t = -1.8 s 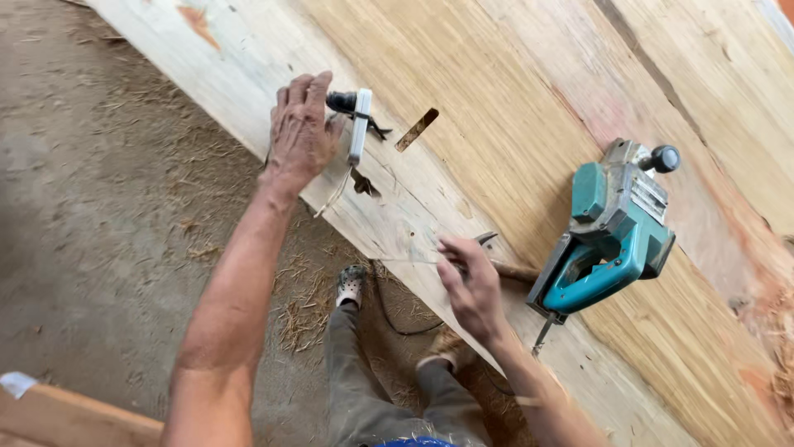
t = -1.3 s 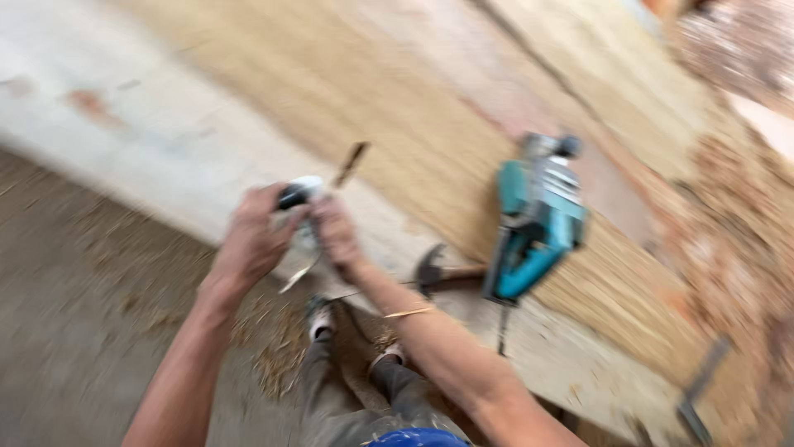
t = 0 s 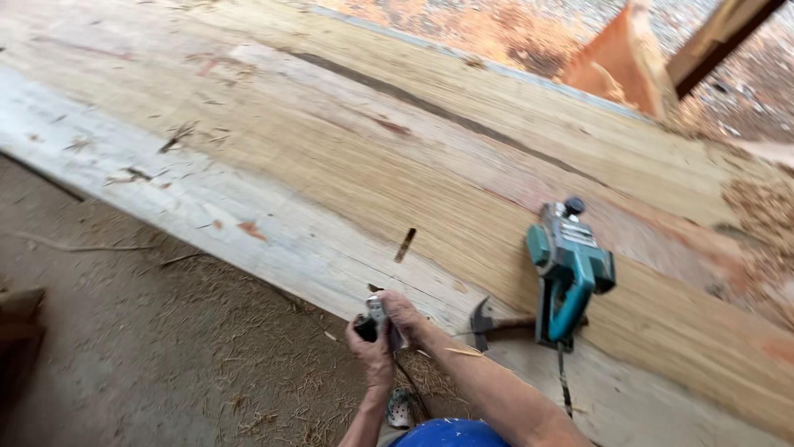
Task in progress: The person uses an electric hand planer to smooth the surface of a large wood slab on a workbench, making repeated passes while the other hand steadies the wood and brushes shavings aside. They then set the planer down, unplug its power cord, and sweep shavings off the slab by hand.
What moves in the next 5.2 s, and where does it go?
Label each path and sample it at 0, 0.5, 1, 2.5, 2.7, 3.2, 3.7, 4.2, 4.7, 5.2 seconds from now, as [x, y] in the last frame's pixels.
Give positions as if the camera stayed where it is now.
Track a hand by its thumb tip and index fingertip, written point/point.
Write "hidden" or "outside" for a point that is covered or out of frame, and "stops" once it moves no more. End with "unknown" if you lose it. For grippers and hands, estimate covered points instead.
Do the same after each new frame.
white extension cord socket: [381, 319] [407, 303] [428, 316] [405, 351] [393, 396] [376, 432] [384, 415] hidden hidden hidden
black power cord with plug: [365, 328] [390, 317] [409, 328] outside outside [354, 418] [383, 438] outside [397, 444] [530, 327]
left hand: [386, 318]/[361, 316] [415, 320]/[377, 293] [430, 338]/[395, 305] outside [315, 445]/outside [377, 407]/[361, 394] [407, 435]/[390, 416] [318, 443]/[296, 443] [424, 436]/[401, 420] [561, 322]/[531, 316]
right hand: [374, 293]/[370, 301] [400, 289]/[394, 285] [414, 306]/[410, 304] [397, 356]/[397, 350] [390, 394]/[393, 387] [344, 411]/[347, 403] [348, 395]/[355, 380] outside/[512, 446] [596, 364]/[593, 359] [605, 419]/[608, 407]

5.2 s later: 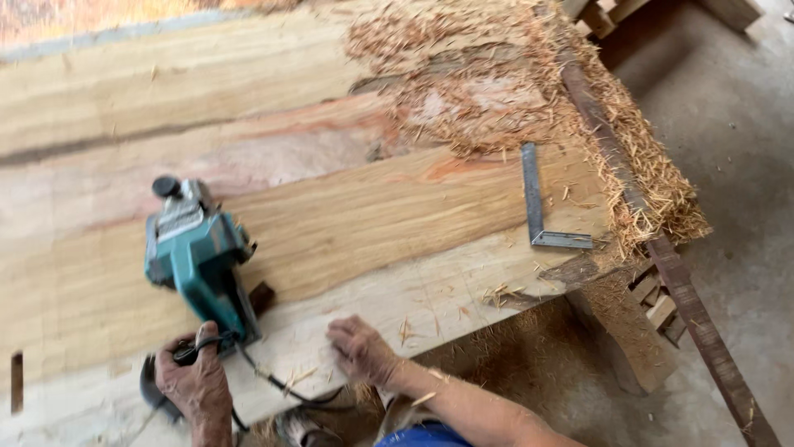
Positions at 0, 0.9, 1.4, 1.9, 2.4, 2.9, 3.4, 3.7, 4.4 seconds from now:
teal electric hand planer: [196, 258] [195, 248] [184, 241] [201, 243] [135, 245] outside outside outside outside
black power cord with plug: [186, 354] [203, 304] [198, 292] [212, 290] [178, 412] outside outside outside outside
left hand: [211, 322]/[194, 334] [238, 281]/[200, 282] [238, 282]/[209, 279] [254, 284]/[230, 280] [166, 265]/[164, 260] outside outside outside outside
right hand: [337, 349]/[332, 338] [327, 334]/[327, 325] [326, 301]/[331, 299] [317, 299]/[322, 291] [316, 299]/[321, 292] [324, 276]/[325, 272] outside outside outside

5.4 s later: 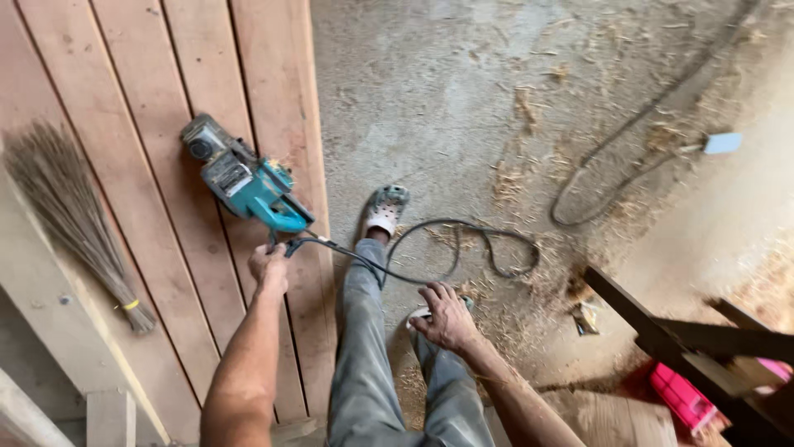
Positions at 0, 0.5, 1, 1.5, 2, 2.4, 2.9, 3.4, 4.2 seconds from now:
left hand: [286, 219]/[278, 220] [467, 334]/[447, 313] outside/[569, 439] outside outside outside outside outside outside
right hand: [402, 316]/[412, 278] [474, 426]/[480, 400] outside outside outside outside outside outside outside

